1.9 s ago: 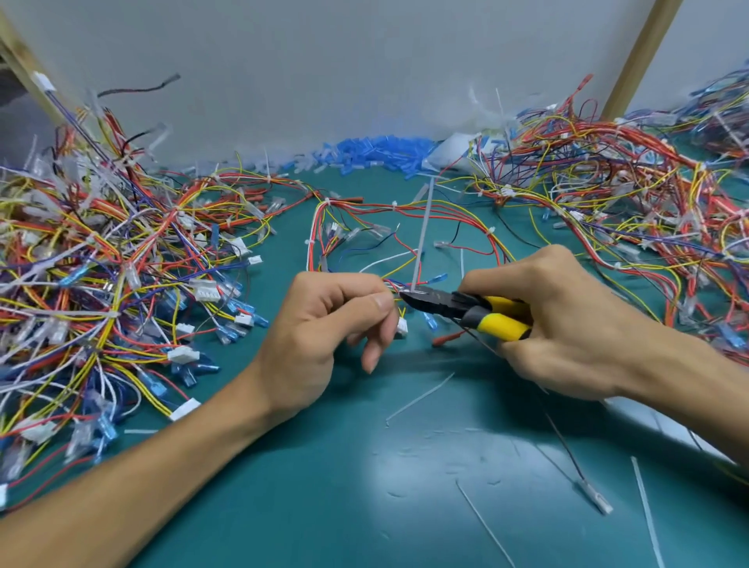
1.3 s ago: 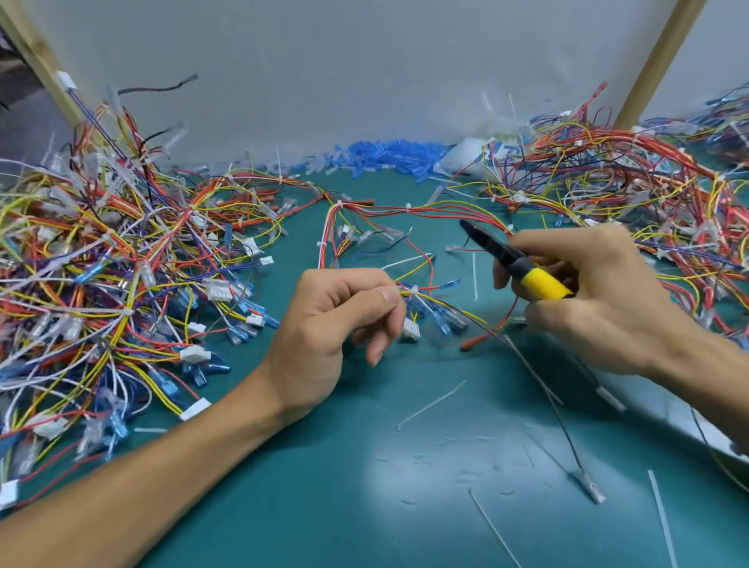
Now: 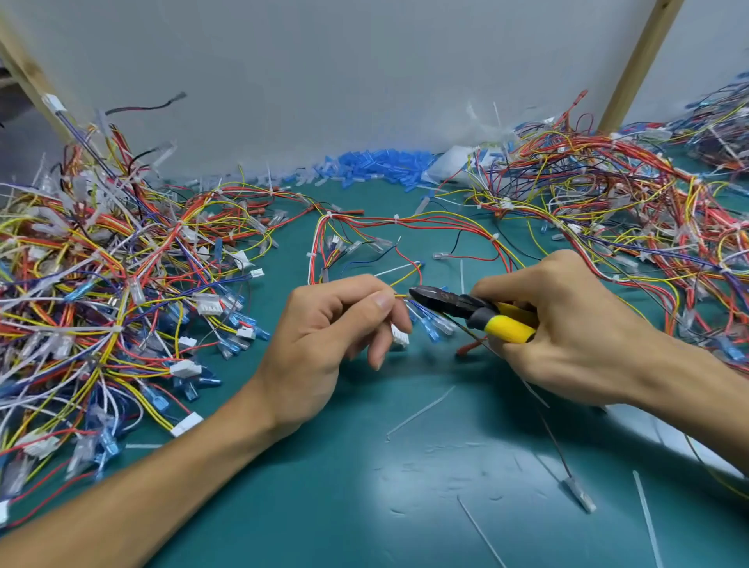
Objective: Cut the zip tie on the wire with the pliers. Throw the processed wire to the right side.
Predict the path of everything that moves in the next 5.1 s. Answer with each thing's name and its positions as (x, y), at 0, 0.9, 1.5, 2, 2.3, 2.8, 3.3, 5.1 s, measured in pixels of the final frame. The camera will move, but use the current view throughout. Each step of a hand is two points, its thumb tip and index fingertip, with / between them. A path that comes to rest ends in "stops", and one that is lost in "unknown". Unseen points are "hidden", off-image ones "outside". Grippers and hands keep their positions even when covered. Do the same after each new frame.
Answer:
yellow-handled cutting pliers: (482, 315) (479, 313) (515, 255) (561, 222) (636, 206) (695, 175) (613, 198) outside
multicolored wire bundle: (404, 248) (397, 254) (398, 251) (416, 250) (430, 245) (453, 90) (461, 110) (637, 185)
left hand: (382, 286)/(405, 323) (383, 289)/(411, 320) (410, 343)/(404, 377) (362, 281)/(332, 230) (362, 275)/(364, 256) (352, 89)/(365, 95) (350, 78)/(371, 59) (497, 87)/(501, 101)
right hand: (487, 327)/(512, 337) (488, 323)/(491, 330) (492, 269)/(497, 265) (509, 231)/(523, 237) (593, 176)/(594, 164) (641, 148)/(646, 135) (560, 195)/(569, 190) outside

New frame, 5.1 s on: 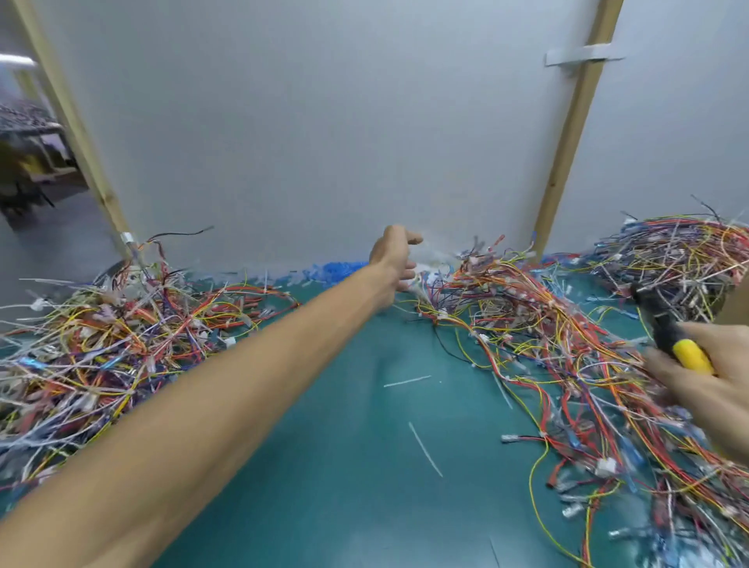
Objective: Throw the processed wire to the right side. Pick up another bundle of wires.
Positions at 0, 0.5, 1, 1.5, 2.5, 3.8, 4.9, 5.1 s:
yellow-handled cutting pliers: (675, 338) (460, 264) (415, 347) (423, 348) (409, 352) (435, 338) (461, 330) (450, 336)
multicolored wire bundle: hidden hidden hidden hidden (252, 278) (323, 333) (379, 382) (373, 392)
left hand: (417, 241)/(421, 249) (319, 273)/(321, 276) (85, 192)/(87, 204) (194, 319)/(179, 318) (261, 290)/(282, 286) (217, 317)/(229, 345) (301, 318)/(302, 321) (302, 321)/(301, 328)
right hand: (633, 352)/(642, 366) (434, 260)/(457, 273) (386, 345)/(403, 369) (398, 348)/(407, 366) (390, 360)/(400, 372) (413, 333)/(378, 305) (433, 314)/(440, 322) (419, 322)/(425, 334)

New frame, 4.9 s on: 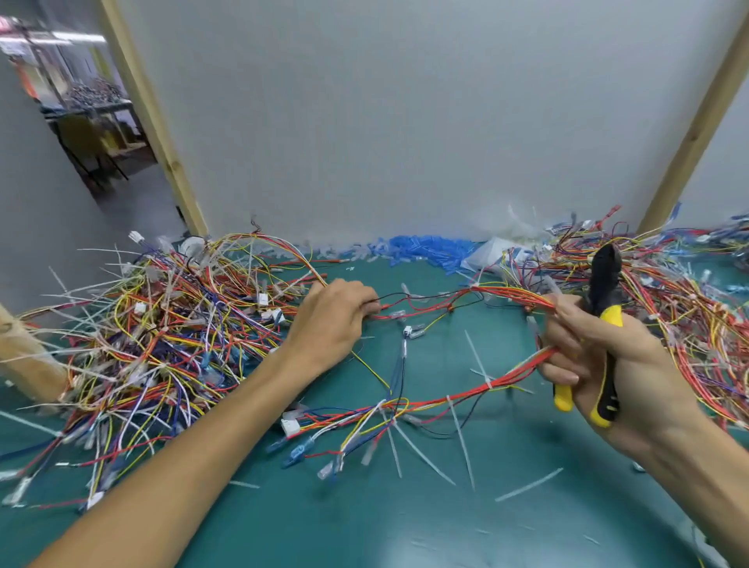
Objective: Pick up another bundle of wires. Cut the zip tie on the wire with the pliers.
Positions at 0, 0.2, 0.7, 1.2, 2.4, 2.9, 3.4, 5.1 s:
yellow-handled cutting pliers: (600, 328) (582, 334) (580, 336) hidden hidden hidden (516, 357) hidden
multicolored wire bundle: (474, 381) (467, 392) (474, 398) hidden hidden hidden (460, 323) hidden
right hand: (558, 305)/(567, 315) (535, 313)/(544, 329) (532, 322)/(542, 335) unknown

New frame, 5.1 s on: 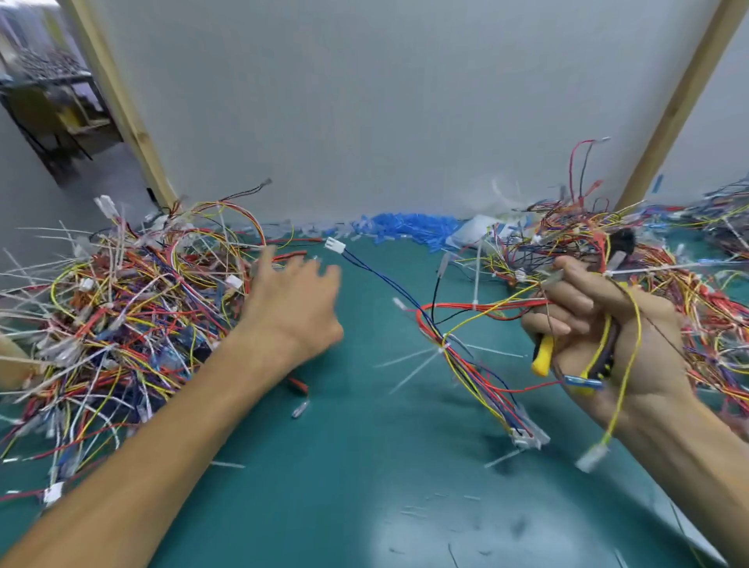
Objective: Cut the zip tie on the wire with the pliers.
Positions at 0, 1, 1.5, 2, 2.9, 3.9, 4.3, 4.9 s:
yellow-handled cutting pliers: hidden hidden hidden hidden (569, 312) (561, 300) (524, 327) (507, 340)
multicolored wire bundle: hidden hidden hidden hidden (476, 332) (441, 317) (432, 331) (421, 341)

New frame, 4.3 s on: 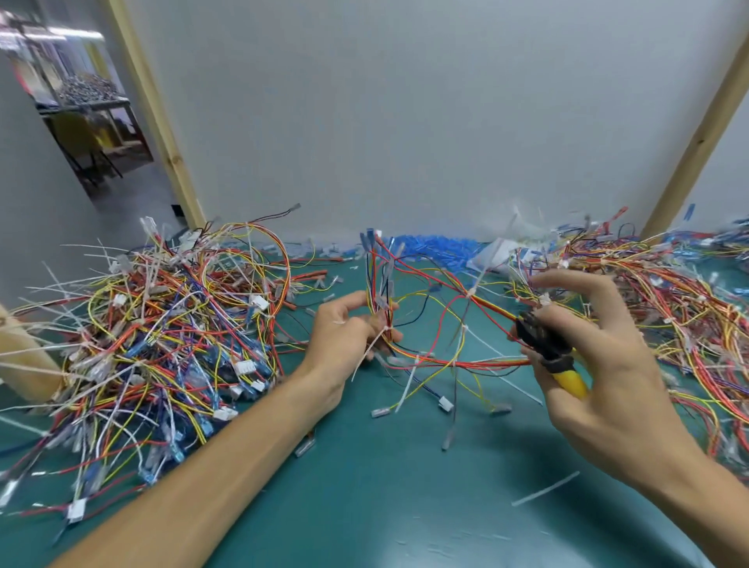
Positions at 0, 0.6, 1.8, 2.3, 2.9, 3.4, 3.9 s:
yellow-handled cutting pliers: (555, 357) (537, 370) hidden (633, 342) (584, 455) (593, 367) (616, 363)
multicolored wire bundle: (456, 357) (445, 367) (463, 371) (466, 366) (429, 357) (468, 374) (480, 383)
left hand: (378, 321)/(394, 308) (369, 314)/(382, 294) (379, 308)/(383, 310) (375, 307)/(380, 309) (359, 297)/(357, 299) (375, 299)/(359, 293) (377, 306)/(379, 281)
right hand: (536, 365)/(521, 338) (503, 386)/(501, 378) unknown

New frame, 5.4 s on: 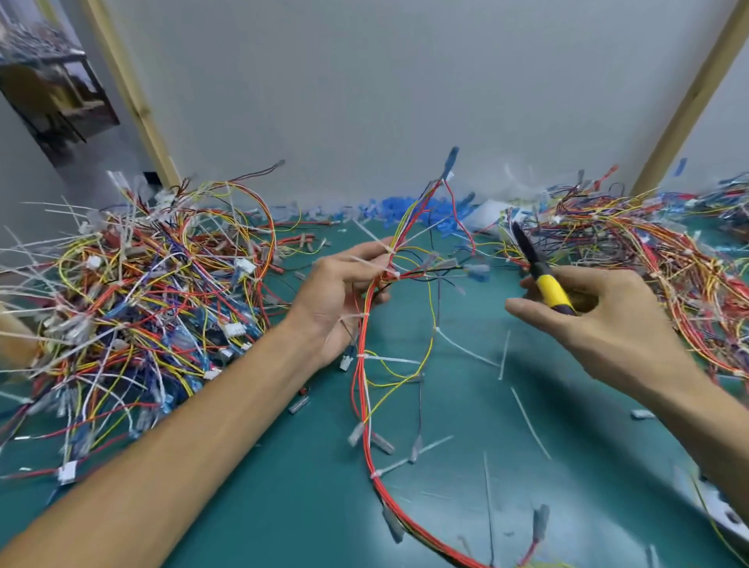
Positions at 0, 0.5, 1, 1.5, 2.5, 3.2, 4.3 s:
yellow-handled cutting pliers: (543, 275) (538, 283) (492, 312) (532, 308) (533, 295) (523, 298) (518, 314)
multicolored wire bundle: (367, 381) (367, 398) (399, 390) (406, 372) (425, 385) (491, 328) (468, 371)
left hand: (384, 271)/(398, 250) (403, 270)/(398, 271) (442, 307)/(440, 313) (419, 259)/(432, 274) (440, 339)/(457, 320) (439, 277)/(439, 222) (473, 354)/(465, 369)
right hand: (508, 299)/(530, 305) (509, 295)/(526, 313) (461, 327)/(478, 326) (497, 329)/(500, 331) (500, 302)/(507, 313) (489, 304)/(496, 327) (476, 327)/(486, 340)

